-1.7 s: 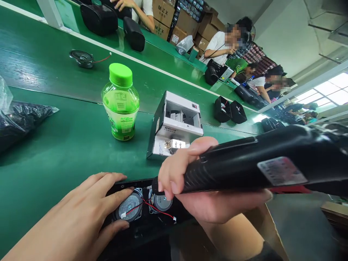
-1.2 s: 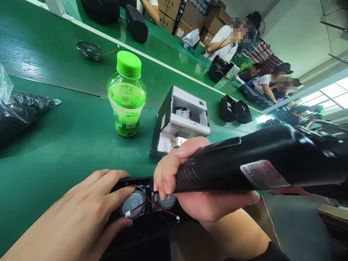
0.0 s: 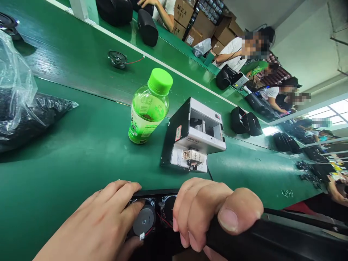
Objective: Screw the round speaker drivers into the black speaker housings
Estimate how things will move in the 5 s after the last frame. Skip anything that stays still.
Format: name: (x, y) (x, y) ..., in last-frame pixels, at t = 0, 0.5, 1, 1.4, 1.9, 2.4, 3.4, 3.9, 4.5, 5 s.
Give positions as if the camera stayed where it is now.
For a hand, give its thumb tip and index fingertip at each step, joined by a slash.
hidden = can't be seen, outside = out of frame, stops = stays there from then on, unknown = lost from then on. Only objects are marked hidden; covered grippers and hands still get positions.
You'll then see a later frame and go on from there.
black electric screwdriver: (266, 239) (268, 250) (284, 246) hidden outside hidden hidden outside outside hidden
black speaker housing: (155, 219) (156, 219) (156, 216) (156, 213) (154, 210) (157, 214) (157, 219) (155, 216) (165, 218) (170, 220)
left hand: (126, 223)/(141, 210) (125, 224)/(141, 210) (127, 219)/(141, 205) (125, 215)/(137, 200) (127, 215)/(135, 198) (127, 220)/(142, 203) (128, 224)/(140, 211) (127, 218)/(140, 197) (125, 232)/(139, 179) (136, 240)/(145, 179)
right hand: (236, 221)/(226, 249) (215, 219)/(194, 259) unknown

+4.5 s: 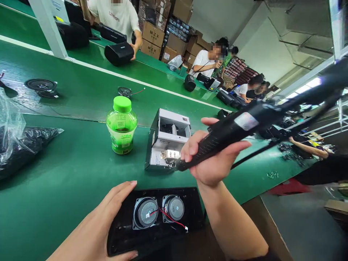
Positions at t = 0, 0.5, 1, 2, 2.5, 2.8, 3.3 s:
black electric screwdriver: (228, 132) (191, 177) (164, 184) (175, 175) (242, 160) (239, 143) (216, 250)
left hand: (121, 241)/(127, 186) (131, 245)/(130, 183) (139, 250)/(131, 183) (140, 245)/(133, 183) (130, 241)/(127, 183) (129, 240)/(125, 183) (135, 245)/(130, 182)
right hand: (268, 147)/(204, 125) (245, 200)/(168, 161) (207, 207)/(143, 174) (180, 207)/(143, 174) unknown

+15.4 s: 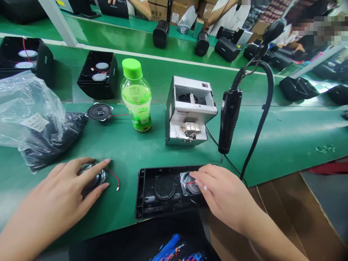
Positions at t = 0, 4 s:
black speaker housing: (177, 191) (168, 182)
round speaker driver: (191, 183) (184, 181)
left hand: (99, 179)/(105, 158) (171, 191)/(178, 175)

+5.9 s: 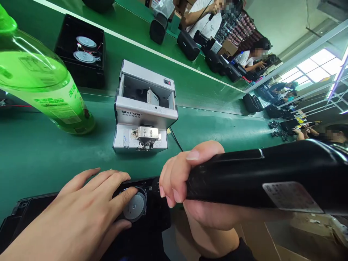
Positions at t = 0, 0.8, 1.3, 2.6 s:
black electric screwdriver: (256, 178) hidden (212, 198) hidden

